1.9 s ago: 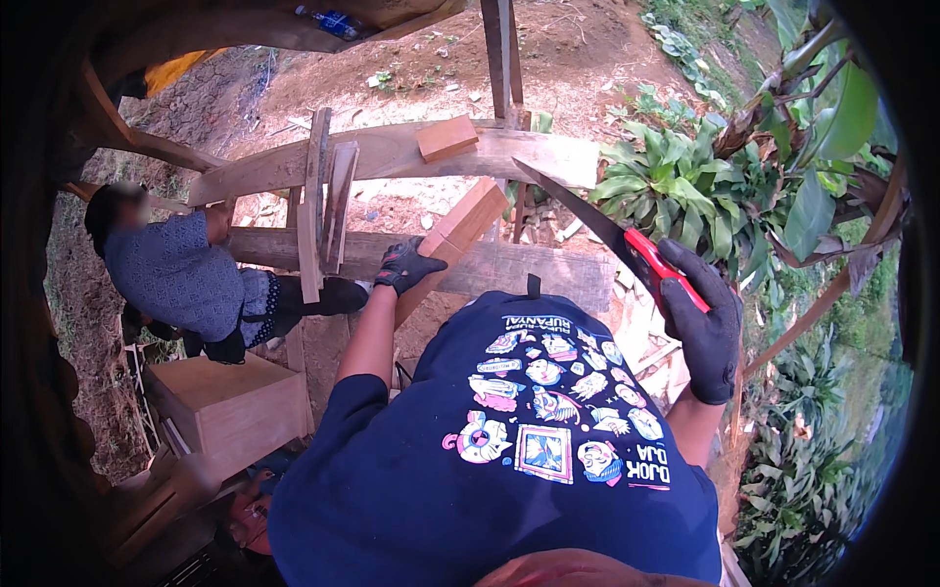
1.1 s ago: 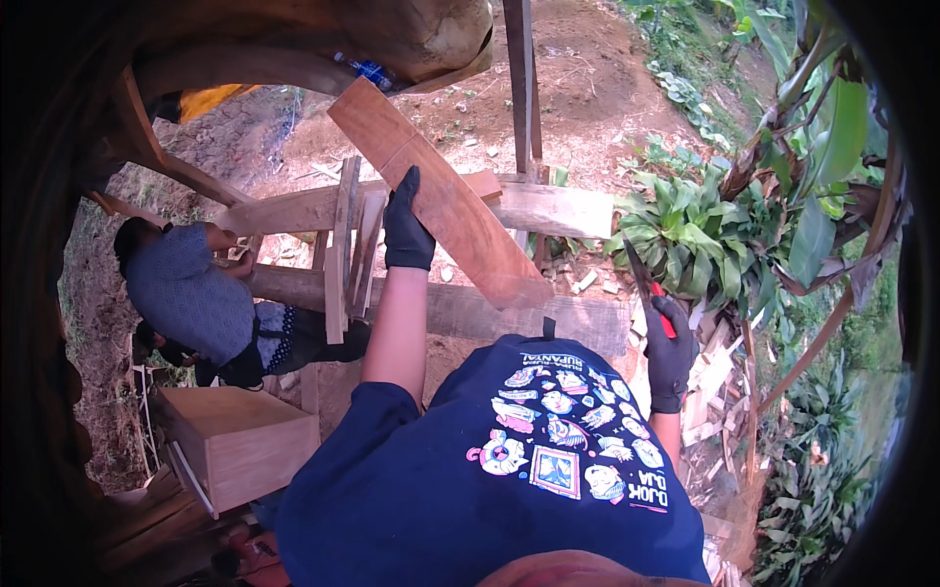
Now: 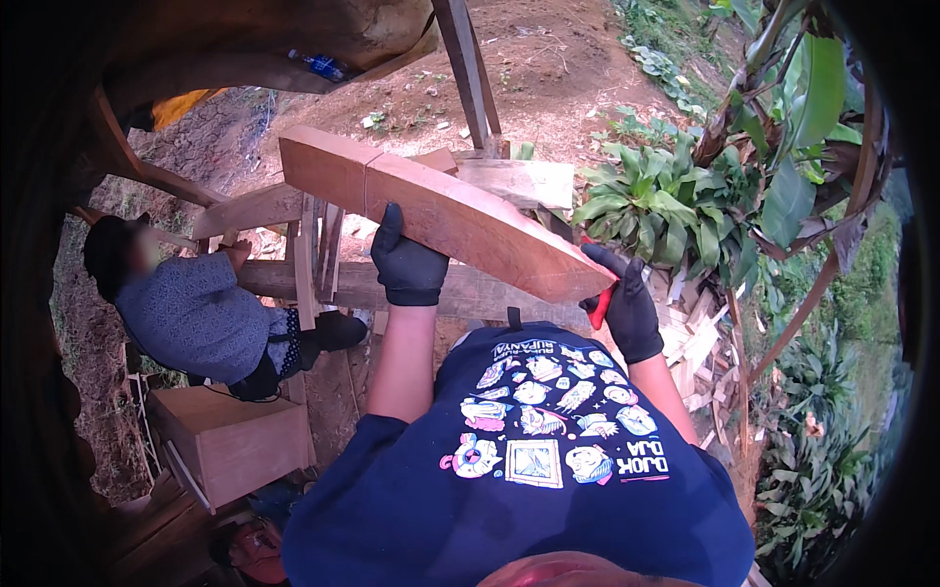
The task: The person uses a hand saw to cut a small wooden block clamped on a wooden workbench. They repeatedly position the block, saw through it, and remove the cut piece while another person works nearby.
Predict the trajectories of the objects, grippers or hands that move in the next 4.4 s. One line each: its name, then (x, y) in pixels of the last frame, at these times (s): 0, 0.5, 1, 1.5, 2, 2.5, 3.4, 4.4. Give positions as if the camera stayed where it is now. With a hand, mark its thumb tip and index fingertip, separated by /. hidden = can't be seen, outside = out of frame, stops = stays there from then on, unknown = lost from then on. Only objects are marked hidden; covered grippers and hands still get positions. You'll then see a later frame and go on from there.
tapered reddish wooden plank: (441, 214) (386, 234) (451, 236) (504, 262) (459, 278) (465, 292) (470, 292) (389, 276)
hand saw with red handle: (595, 298) (534, 306) (582, 309) (607, 313) (679, 272) (607, 257) (532, 280) (466, 248)
left hand: (387, 211)/(401, 179) (323, 217)/(345, 178) (350, 223)/(382, 180) (405, 249)/(417, 238) (403, 280)/(407, 280) (434, 320)/(428, 332) (478, 306)/(465, 274) (408, 289)/(380, 285)
right hand: (635, 260)/(589, 253) (588, 241)/(534, 268) (614, 270)/(590, 256) (612, 280)/(604, 263) (667, 272)/(671, 262) (616, 277)/(630, 253) (541, 333)/(550, 304) (491, 292)/(493, 262)

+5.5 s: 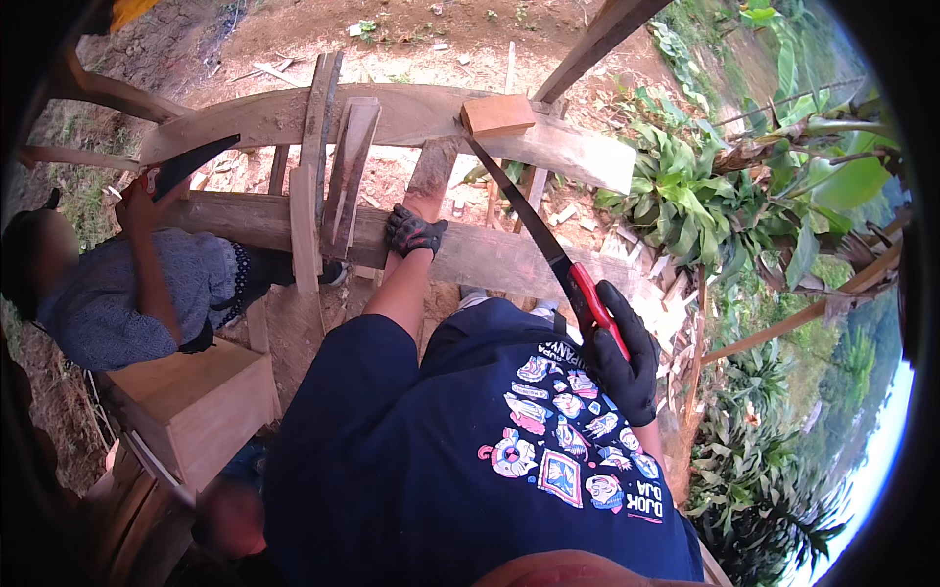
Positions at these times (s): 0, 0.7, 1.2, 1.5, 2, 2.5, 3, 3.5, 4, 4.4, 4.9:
tapered reddish wooden plank: (420, 213) (435, 218) (422, 221) (422, 224) (418, 245) (415, 235) stops
hand saw with red handle: (548, 244) (563, 253) (561, 236) (520, 209) (427, 184) (406, 179) (412, 185) (451, 194) (527, 209) (417, 174) (407, 185)
left hand: (446, 223)/(397, 208) (456, 228)/(414, 212) (436, 216)/(406, 208) (437, 219)/(415, 221) stops
right hand: (593, 337)/(602, 291) (618, 299)/(611, 268) (622, 286)/(615, 244) (574, 245)/(563, 204) (484, 201)/(469, 172) (453, 188)/(437, 168) (453, 193)/(439, 176) (505, 206)/(487, 190) (603, 232)/(591, 213) (461, 184)/(445, 165) (446, 190)/(430, 173)

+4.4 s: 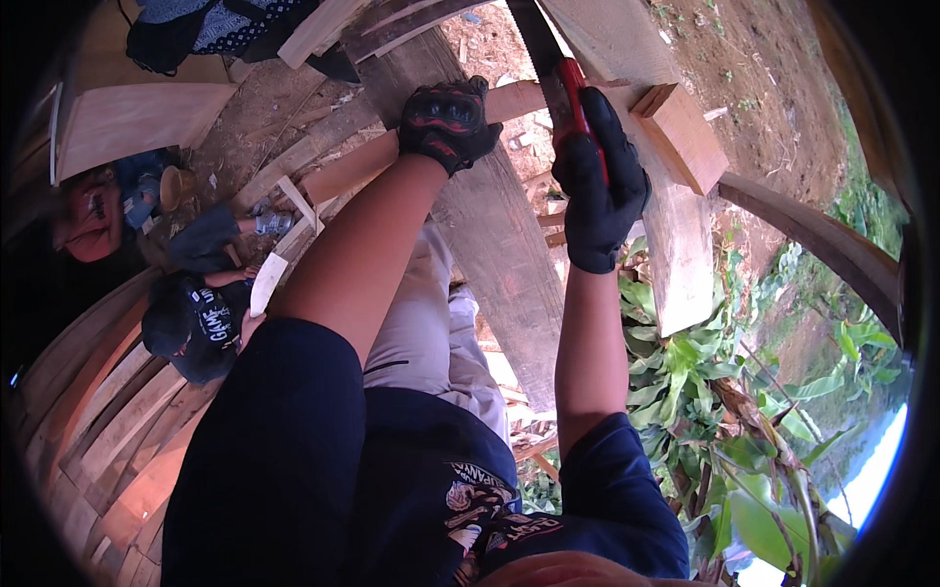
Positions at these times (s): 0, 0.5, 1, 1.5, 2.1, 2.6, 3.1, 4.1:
tapered reddish wooden plank: (455, 117) (453, 122) (453, 118) (456, 108) (457, 116) (457, 119) (454, 107) (475, 128)
hand saw with red handle: (552, 66) (521, 64) (533, 105) (542, 205) (550, 79) (527, 77) (565, 227) (572, 230)
left hand: (493, 124)/(476, 101) (495, 124)/(479, 100) (494, 124)/(476, 102) (489, 122)/(467, 96) (497, 125)/(480, 101) (492, 125)/(481, 99) (493, 116)/(471, 94) (497, 139)/(486, 117)
right hand: (585, 145)/(596, 102) (555, 125)/(562, 87) (561, 185)/(564, 148) (555, 329)/(558, 301) (568, 158)/(581, 120) (554, 140)/(563, 103) (586, 335)/(594, 299) (590, 399)/(625, 347)

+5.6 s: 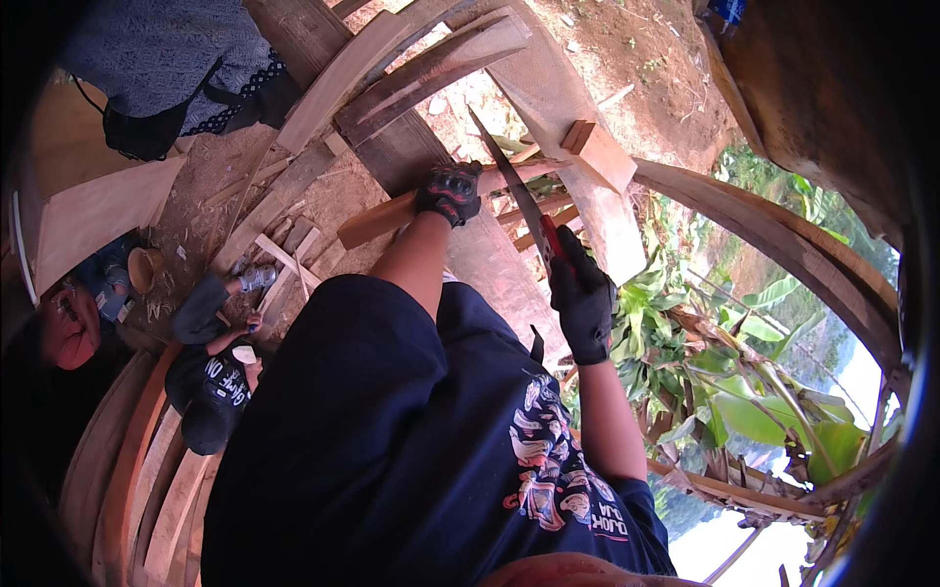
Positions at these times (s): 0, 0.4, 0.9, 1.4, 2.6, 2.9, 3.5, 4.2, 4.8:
tapered reddish wooden plank: (455, 191) (451, 194) (451, 191) (447, 191) (446, 178) (447, 177) (446, 168) stops
hand saw with red handle: (527, 205) (496, 151) (548, 234) (490, 145) (507, 160) (509, 167) (510, 163) (523, 197) (534, 242)
left hand: (471, 192)/(467, 180) (471, 198)/(469, 184) (474, 191)/(470, 173) (473, 186)/(466, 172) (476, 176)/(460, 161) (473, 180)/(459, 159) (477, 172)/(458, 154) stops
right hand: (553, 258)/(559, 231) (513, 189)/(518, 163) (587, 294)/(588, 264) (504, 176)/(499, 147) (520, 204)/(526, 177) (525, 217)/(530, 191) (525, 208)/(531, 183) (541, 238)/(547, 212) (556, 301)/(558, 278)

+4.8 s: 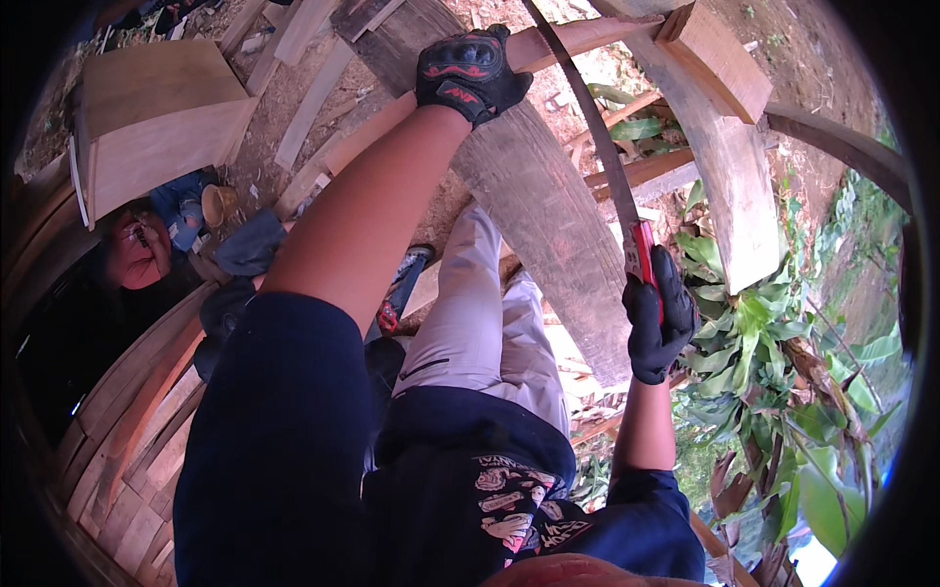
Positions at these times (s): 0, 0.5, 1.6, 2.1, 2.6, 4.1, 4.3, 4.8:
hand saw with red handle: (614, 173) (576, 69) (608, 157) (603, 140) (556, 41) (602, 154) (593, 69) (562, 27)
right hand: (642, 281)/(650, 242) (606, 155)/(612, 112) (642, 279)/(650, 239) (631, 251)/(641, 213) (590, 139)/(598, 93) (635, 265)/(638, 230) (622, 155)/(630, 125) (586, 87)/(591, 67)

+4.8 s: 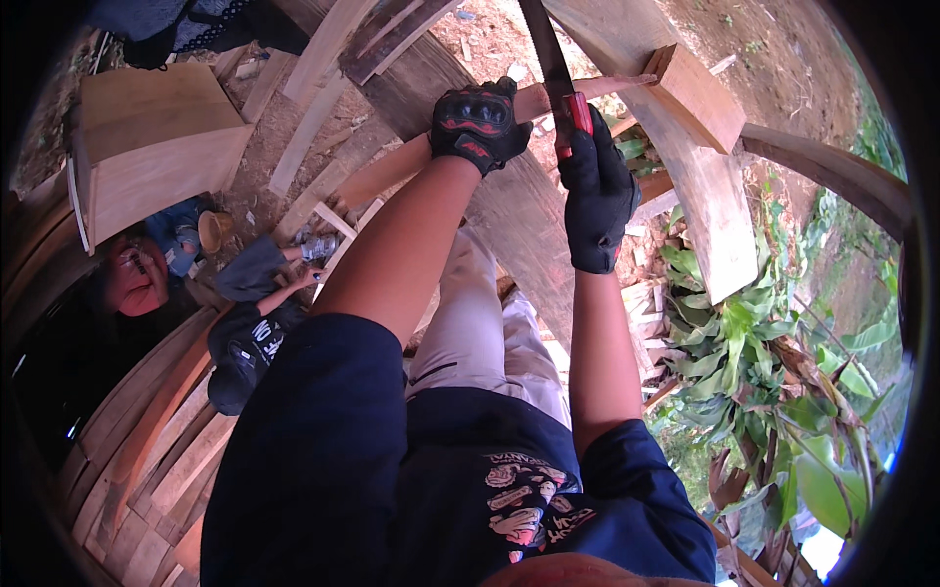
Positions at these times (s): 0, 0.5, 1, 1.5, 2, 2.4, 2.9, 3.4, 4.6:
tapered reddish wooden plank: (488, 116) (489, 115) (488, 113) (488, 111) (487, 101) (488, 99) (501, 96) (491, 106) (491, 136)
hand saw with red handle: (558, 81) (556, 84) (569, 103) (561, 120) (588, 266) (637, 408) (649, 423) (621, 415) (535, 53)
left hand: (528, 118)/(504, 102) (530, 126)/(510, 100) (524, 120)/(500, 99) (525, 118)/(498, 95) (523, 121)/(493, 89) (525, 122)/(500, 84) (512, 142)/(506, 61) (508, 139)/(510, 79) (523, 159)/(524, 95)
right hand: (578, 138)/(582, 116) (587, 146)/(586, 122) (599, 162)/(597, 142) (578, 185)/(588, 158) (596, 310)/(604, 285) (617, 480)/(632, 462) (602, 492)/(614, 474) (585, 508)/(629, 476) (552, 67)/(564, 64)

